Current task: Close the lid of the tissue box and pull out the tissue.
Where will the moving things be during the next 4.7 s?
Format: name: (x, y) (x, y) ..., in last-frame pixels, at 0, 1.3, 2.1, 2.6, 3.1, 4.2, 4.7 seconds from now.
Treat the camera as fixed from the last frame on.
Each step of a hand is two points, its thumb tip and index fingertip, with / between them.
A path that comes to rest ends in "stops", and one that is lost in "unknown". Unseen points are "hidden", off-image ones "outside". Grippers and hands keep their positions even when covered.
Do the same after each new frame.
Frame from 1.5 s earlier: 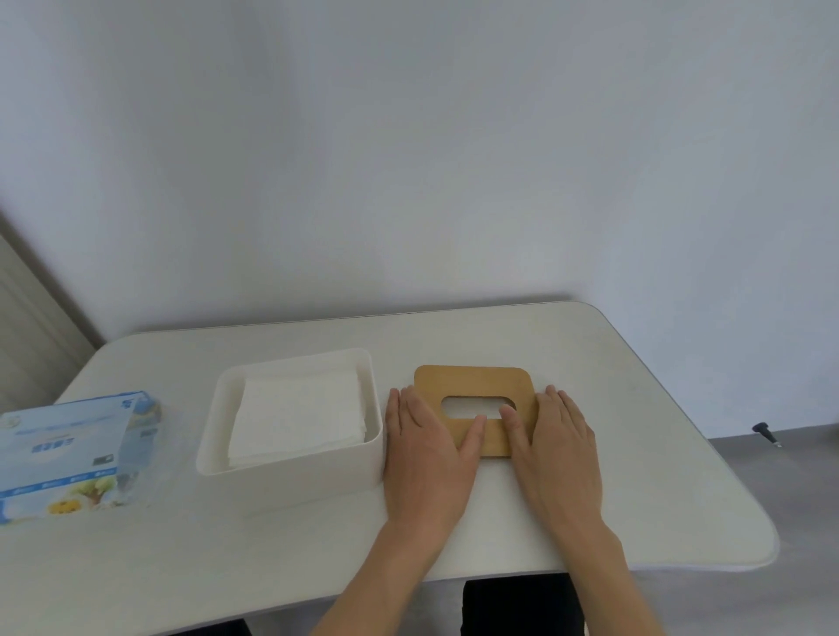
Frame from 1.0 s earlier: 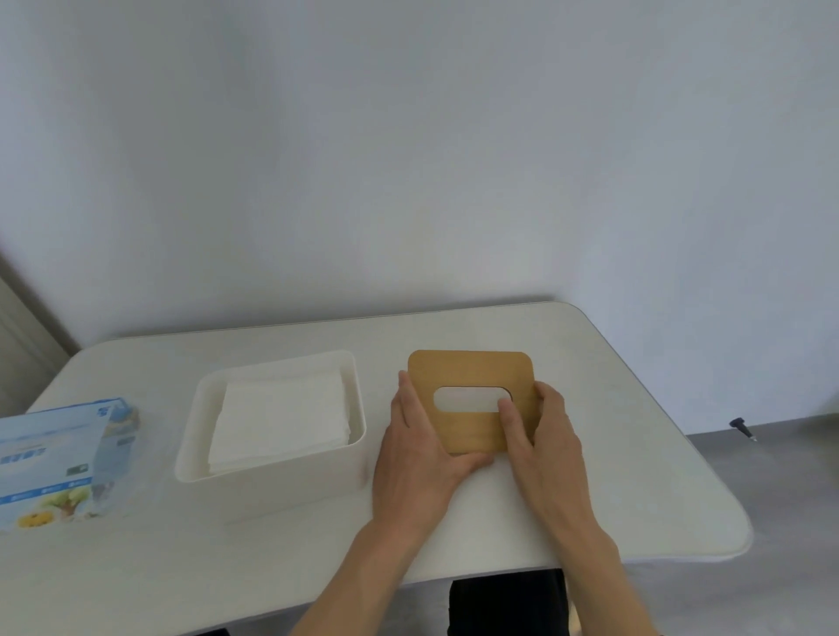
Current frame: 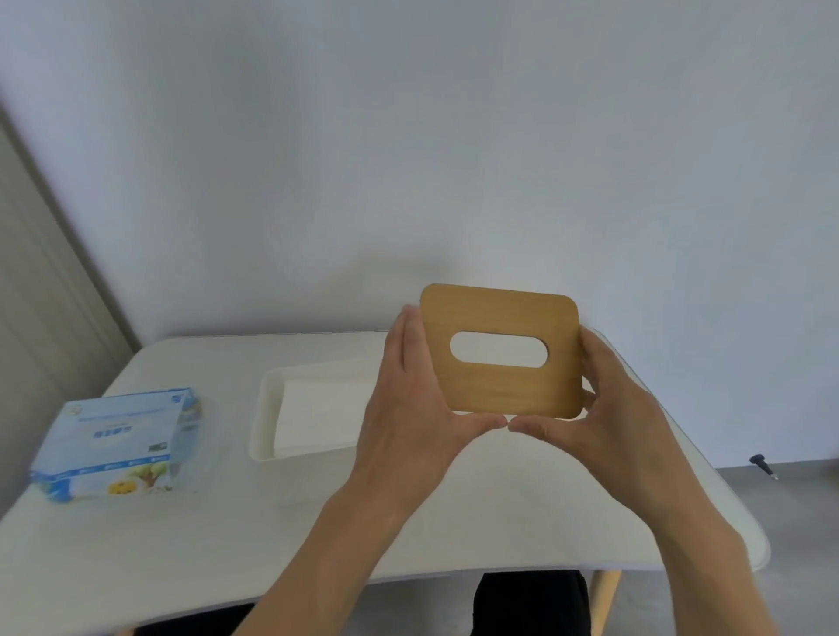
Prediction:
wooden slotted tissue box lid: (501, 351) (326, 386) (326, 399) (326, 399) (331, 399) (332, 404) (335, 405)
left hand: (512, 417)/(412, 292) (320, 448)/(242, 348) (319, 449)/(276, 377) (317, 447)/(280, 383) (314, 440)/(264, 374) (313, 450)/(274, 388) (312, 448)/(275, 393)
right hand: (507, 432)/(555, 325) (341, 454)/(369, 352) (345, 455)/(364, 381) (345, 453)/(361, 389) (347, 453)/(368, 396) (347, 451)/(379, 390) (333, 402)/(315, 396)

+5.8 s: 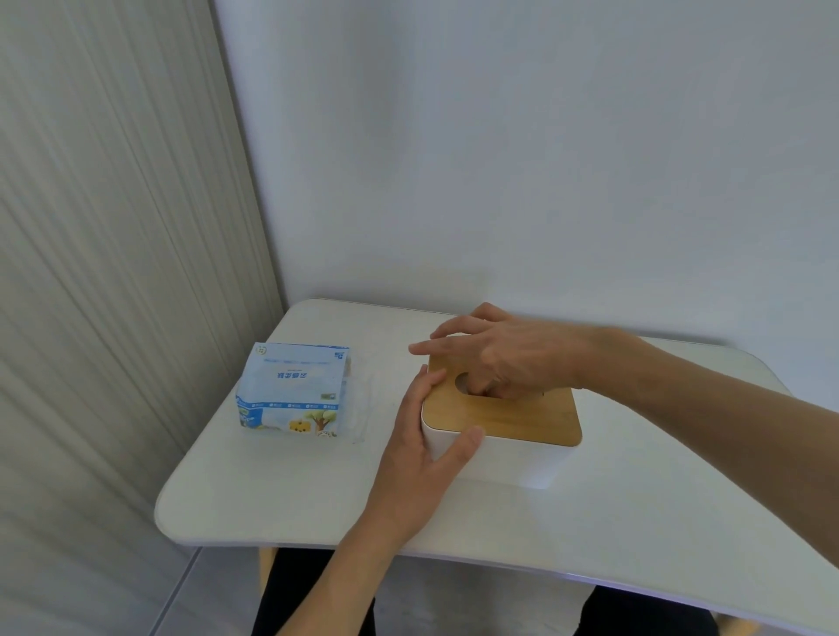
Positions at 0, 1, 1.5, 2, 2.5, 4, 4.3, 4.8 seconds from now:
white tissue sheet: hidden (501, 384) (507, 385) (495, 379) (514, 381) (504, 372) (511, 368) (512, 368)
left hand: (482, 429)/(448, 370) (487, 422)/(454, 372) (485, 360)/(486, 363) (475, 353)/(467, 376) (504, 354)/(488, 359) (479, 340)/(480, 344) (472, 339)/(478, 369) (470, 341)/(483, 345)
right hand: (471, 389)/(479, 402) (497, 367)/(490, 368) (493, 368)/(487, 368) (495, 395)/(505, 382) (505, 362)/(506, 367) (530, 388)/(526, 386) (548, 361)/(532, 351) (553, 361)/(535, 346)

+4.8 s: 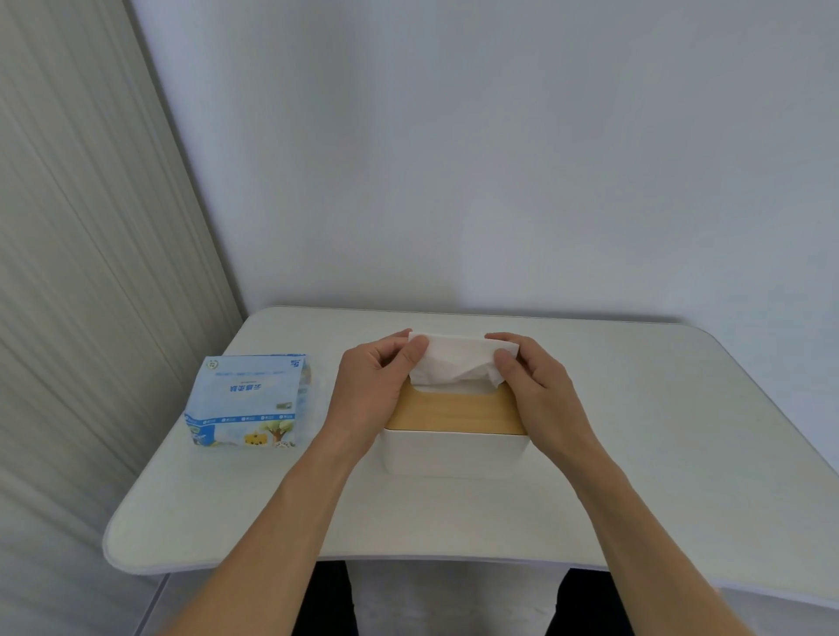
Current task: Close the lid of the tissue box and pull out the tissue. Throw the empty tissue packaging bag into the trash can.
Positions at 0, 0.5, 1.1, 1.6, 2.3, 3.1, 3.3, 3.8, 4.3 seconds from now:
empty blue tissue packaging bag: (250, 400) (250, 400) (250, 400) (250, 400) (250, 400) (243, 410) (245, 410) (223, 381) (249, 319)
left hand: (422, 338)/(434, 341) (415, 329)/(429, 347) (353, 301)/(377, 301) (255, 301)/(270, 287) (175, 365)/(169, 347) (178, 398)/(215, 382) (172, 399)/(206, 380) (135, 382)/(190, 376) (148, 313)/(205, 295)
right hand: (505, 351)/(487, 338) (508, 342)/(484, 341) (502, 297)/(477, 298) (400, 287)/(389, 285) (312, 355)/(332, 340) (323, 395)/(315, 418) (328, 389)/(315, 411) (321, 353)/(305, 382) (368, 295)/(351, 331)

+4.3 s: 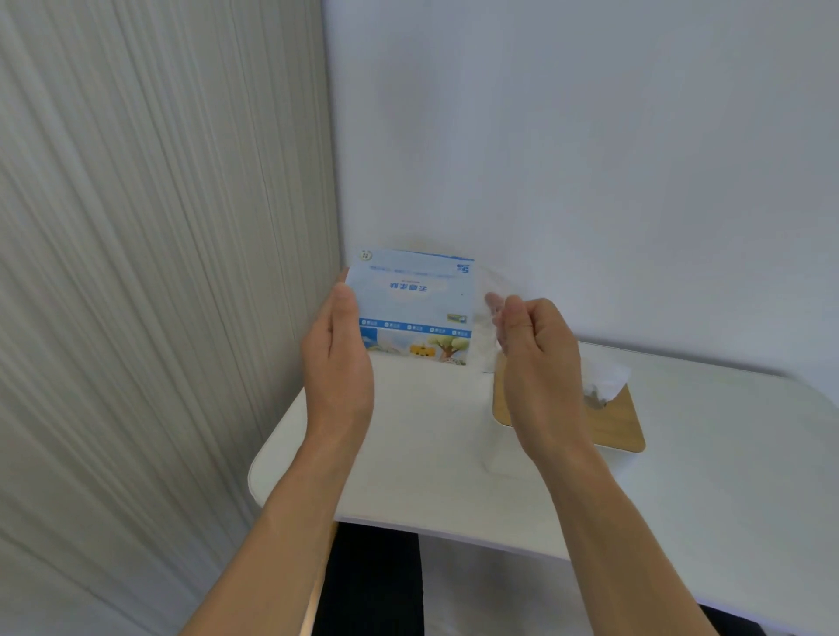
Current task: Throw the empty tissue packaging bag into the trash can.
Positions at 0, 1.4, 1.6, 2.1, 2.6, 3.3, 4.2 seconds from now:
empty blue tissue packaging bag: (418, 307) outside outside outside outside outside outside
left hand: (344, 291)/(376, 284) outside outside outside outside outside outside
right hand: (518, 300)/(498, 329) outside outside outside outside outside outside

